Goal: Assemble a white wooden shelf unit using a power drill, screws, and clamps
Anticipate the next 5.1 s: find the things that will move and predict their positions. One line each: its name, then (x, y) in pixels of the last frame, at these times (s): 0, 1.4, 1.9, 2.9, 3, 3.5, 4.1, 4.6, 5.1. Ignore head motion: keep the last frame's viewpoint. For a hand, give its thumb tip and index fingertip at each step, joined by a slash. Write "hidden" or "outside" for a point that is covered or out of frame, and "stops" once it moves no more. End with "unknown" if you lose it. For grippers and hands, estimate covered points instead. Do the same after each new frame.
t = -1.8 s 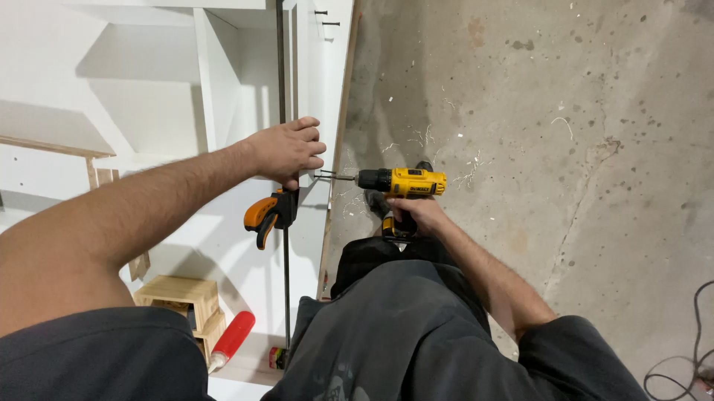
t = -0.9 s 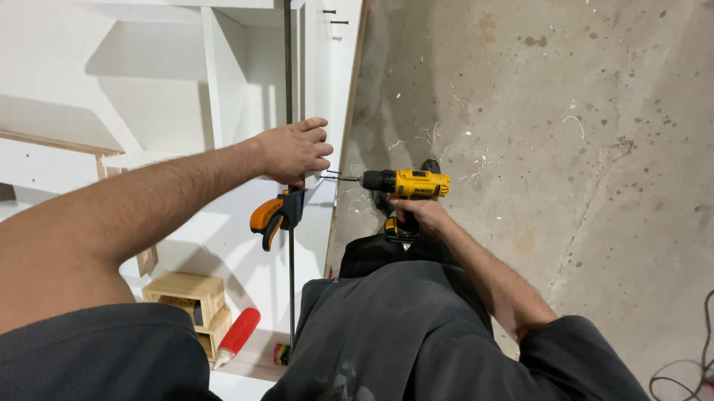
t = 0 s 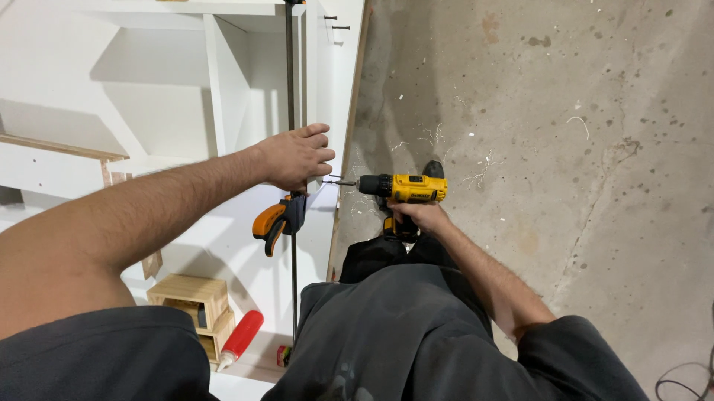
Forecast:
yellow cordless drill: (411, 189) (405, 188) (400, 189) (442, 62) (435, 55) (427, 53) stops
black screw: (340, 28) (340, 28) (340, 28) (340, 28) (340, 28) (330, 33) (329, 42) stops
left hand: (305, 194)/(316, 169) (307, 191)/(316, 168) (301, 191)/(313, 168) (321, 44)/outside (321, 38)/outside (323, 27)/(287, 17) (318, 28)/(284, 26) (322, 13)/(288, 14) (321, 18)/(288, 19)
right hand: (389, 206)/(403, 221) (390, 203)/(385, 211) (385, 205)/(380, 194) (410, 86)/(418, 94) (409, 91)/(407, 86) (400, 76)/(407, 83) (397, 84)/(405, 91) (400, 78)/(399, 88) (400, 74)/(409, 89)

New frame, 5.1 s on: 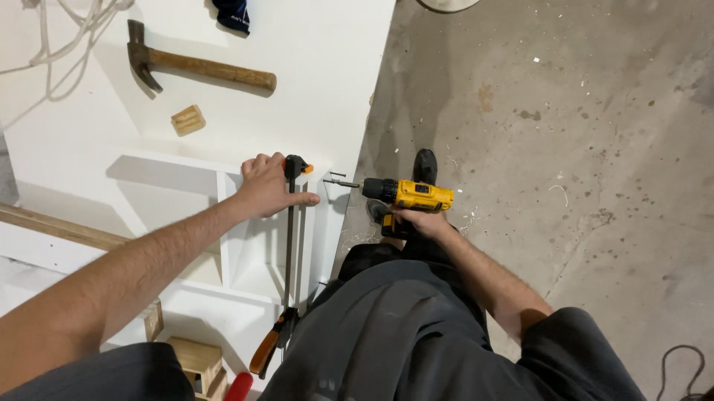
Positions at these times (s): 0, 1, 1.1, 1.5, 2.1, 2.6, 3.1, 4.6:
yellow cordless drill: (416, 196) (411, 198) (410, 197) (408, 197) (408, 194) (408, 224) (419, 197) (416, 189)
right hand: (392, 209)/(399, 220) (396, 213)/(381, 208) (396, 211)/(380, 207) (389, 209)/(385, 217) (395, 212)/(400, 207) (395, 233)/(393, 215) (393, 207)/(403, 226) (391, 201)/(404, 222)

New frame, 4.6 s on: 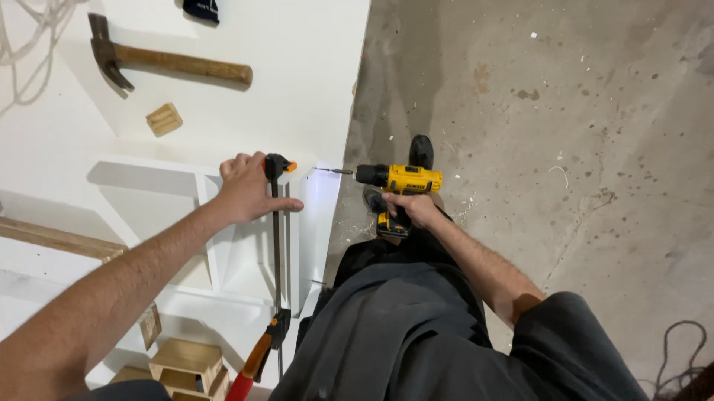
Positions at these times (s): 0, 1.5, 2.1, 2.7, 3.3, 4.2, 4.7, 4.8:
yellow cordless drill: (406, 180) (401, 179) (396, 179) (379, 215) (407, 240) (391, 280) (389, 284) (388, 290)
black screw: (318, 282) (318, 282) (318, 282) (318, 282) (318, 282) (319, 257) (317, 261) (318, 267)
left hand: (306, 208)/(277, 177) (307, 206)/(278, 176) (306, 206)/(278, 175) (301, 206)/(274, 179) (294, 217)/(249, 183) (299, 306)/(278, 288) (301, 303)/(275, 292) (300, 302)/(274, 294)
right hand: (381, 194)/(395, 215) (377, 192)/(388, 210) (372, 192)/(382, 212) (374, 222)/(377, 209) (394, 247)/(398, 243) (375, 292)/(370, 293) (366, 291)/(372, 307) (365, 293)/(370, 310)

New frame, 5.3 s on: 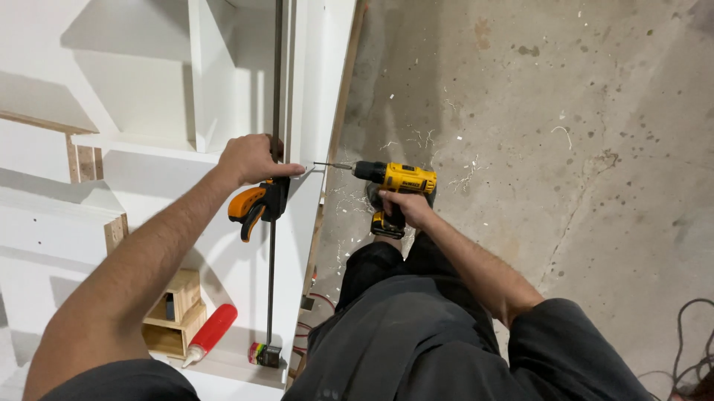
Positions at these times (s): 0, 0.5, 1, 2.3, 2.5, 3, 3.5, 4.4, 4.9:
yellow cordless drill: (403, 179) (401, 173) (399, 174) (392, 177) (391, 177) (389, 178) (358, 225) (450, 105) outside
left hand: (303, 171)/(279, 163) (302, 171)/(274, 165) (306, 167)/(270, 170) (302, 170)/(266, 172) (301, 171)/(265, 172) (302, 171)/(267, 171) (299, 172)/(273, 168) (294, 74)/(278, 56) outside
right hand: (378, 194)/(388, 213) (378, 190)/(392, 210) (380, 189)/(387, 209) (376, 196)/(368, 203) (375, 198)/(366, 202) (372, 192)/(368, 205) (371, 231)/(350, 219) (422, 124)/(430, 121) (458, 30)/(457, 25)

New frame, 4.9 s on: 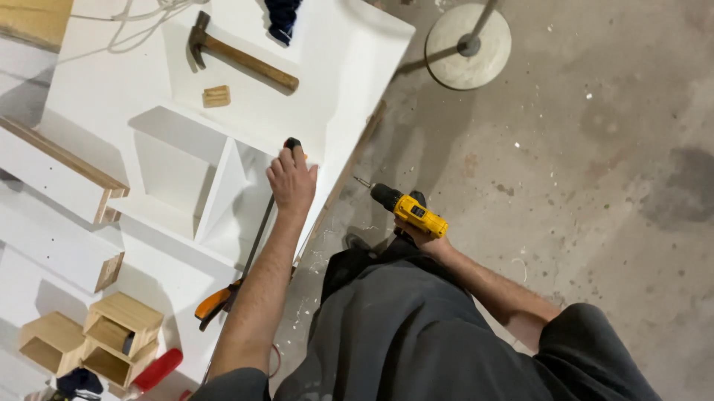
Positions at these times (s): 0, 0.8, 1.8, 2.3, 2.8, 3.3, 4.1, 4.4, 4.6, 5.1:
yellow cordless drill: (414, 213) (314, 65) (296, 56) stops
black and orange bar clamp: (232, 295) (224, 290) (250, 284) (246, 285) (232, 290) (222, 354) (218, 320) (217, 316) (222, 315) (195, 325)
left hand: (314, 167)/(297, 147) (185, 297)/(175, 297) (246, 268)/(222, 286) (242, 270)/(221, 287) (238, 274)/(218, 289) (191, 352)/(196, 370) (198, 319)/(212, 338) (202, 317)/(210, 336) (211, 315)/(216, 334) (263, 222)/(268, 219)
right hand: (400, 224)/(399, 220) (307, 75)/(315, 72) (282, 133)/(295, 136) (292, 149)/(291, 137) (281, 131)/(281, 126) (207, 176)/(195, 169) (256, 225)/(268, 208) (255, 224)/(270, 210) (259, 221)/(273, 208) (256, 230)/(275, 211)

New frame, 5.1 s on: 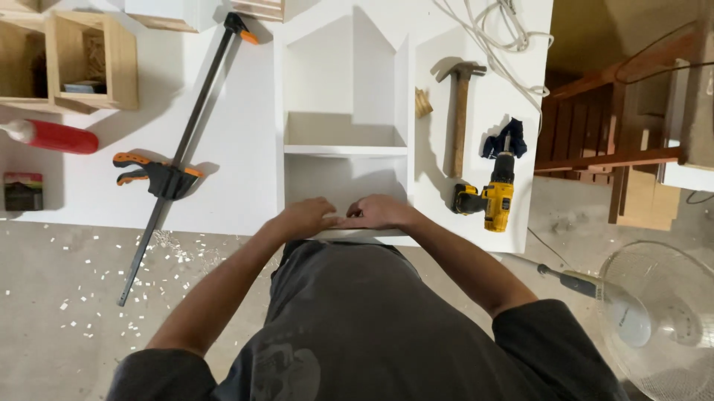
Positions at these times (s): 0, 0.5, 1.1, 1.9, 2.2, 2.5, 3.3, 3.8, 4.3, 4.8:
small white shelf panel: (344, 224) (345, 223) (346, 219) (341, 218) (342, 218) (341, 211) (345, 195) (347, 190) stops
left hand: (341, 218)/(334, 211) (345, 214)/(340, 217) (352, 214)/(333, 217) (345, 210)/(325, 213) (342, 206)/(324, 211) (341, 191)/(322, 197) (320, 208)/(317, 194) (321, 203)/(319, 187) (310, 201)/(305, 188) (313, 195)/(309, 182)
right hand: (338, 222)/(348, 217) (340, 221)/(346, 219) (348, 221)/(351, 216) (345, 221)/(355, 220) (343, 222)/(349, 217) (345, 212)/(360, 207) (375, 202)/(382, 197) (373, 198)/(383, 193) (378, 197)/(386, 188) (378, 192)/(386, 184)

